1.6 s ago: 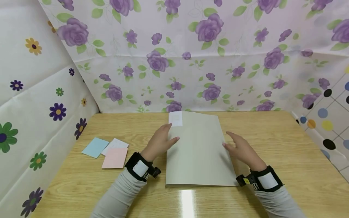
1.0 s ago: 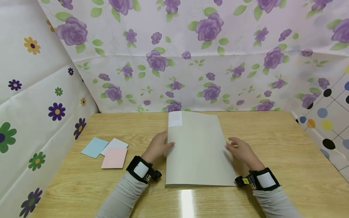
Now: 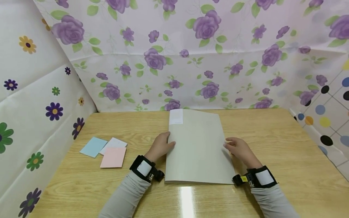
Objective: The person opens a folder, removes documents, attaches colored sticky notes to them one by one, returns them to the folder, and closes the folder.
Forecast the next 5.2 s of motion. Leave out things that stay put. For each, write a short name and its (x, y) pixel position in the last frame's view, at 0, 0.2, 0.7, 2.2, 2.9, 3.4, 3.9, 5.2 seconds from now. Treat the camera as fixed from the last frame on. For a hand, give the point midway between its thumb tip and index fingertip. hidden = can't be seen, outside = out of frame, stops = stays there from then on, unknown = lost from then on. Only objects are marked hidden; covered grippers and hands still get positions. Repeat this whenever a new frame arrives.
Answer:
beige folder with metal clip: (198, 147) (198, 147) (199, 146) (201, 143) (200, 142) (200, 142) (198, 142) (186, 144)
left hand: (170, 136) (170, 136) (171, 137) (173, 136) (177, 132) (190, 132) (203, 127) (203, 114)
right hand: (222, 141) (223, 140) (225, 139) (229, 132) (231, 127) (230, 124) (227, 118) (213, 119)

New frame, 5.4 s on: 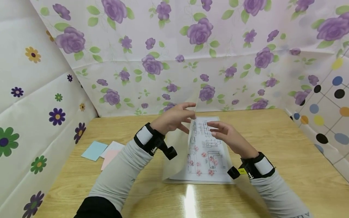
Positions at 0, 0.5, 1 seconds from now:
beige folder with metal clip: (180, 145) (174, 141) (162, 138)
left hand: (194, 110) (176, 105) (153, 107)
right hand: (206, 127) (202, 147) (202, 158)

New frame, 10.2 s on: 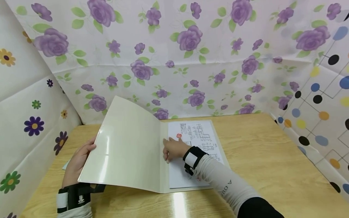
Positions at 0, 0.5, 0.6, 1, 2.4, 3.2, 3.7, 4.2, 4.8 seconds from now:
right hand: (167, 161) (165, 161) (166, 161) (168, 160) (165, 144) (166, 132) (167, 132) (168, 134) (168, 134)

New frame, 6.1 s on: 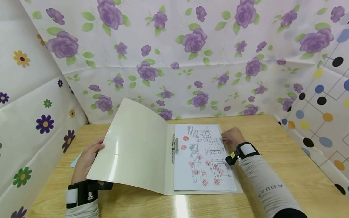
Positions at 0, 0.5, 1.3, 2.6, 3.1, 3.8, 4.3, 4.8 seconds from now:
beige folder with metal clip: (153, 152) (153, 152) (153, 152) hidden hidden (167, 149) (176, 151) (184, 153)
stack of printed documents with red stamps: (202, 156) (202, 156) (202, 156) (208, 161) (223, 167) (230, 170) stops
right hand: (219, 135) (217, 136) (217, 136) (224, 151) (239, 156) (246, 159) stops

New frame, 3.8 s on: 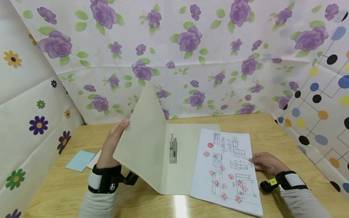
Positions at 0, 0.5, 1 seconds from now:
beige folder with metal clip: (162, 149) (171, 151) (179, 153)
left hand: (134, 117) (156, 113) (169, 114)

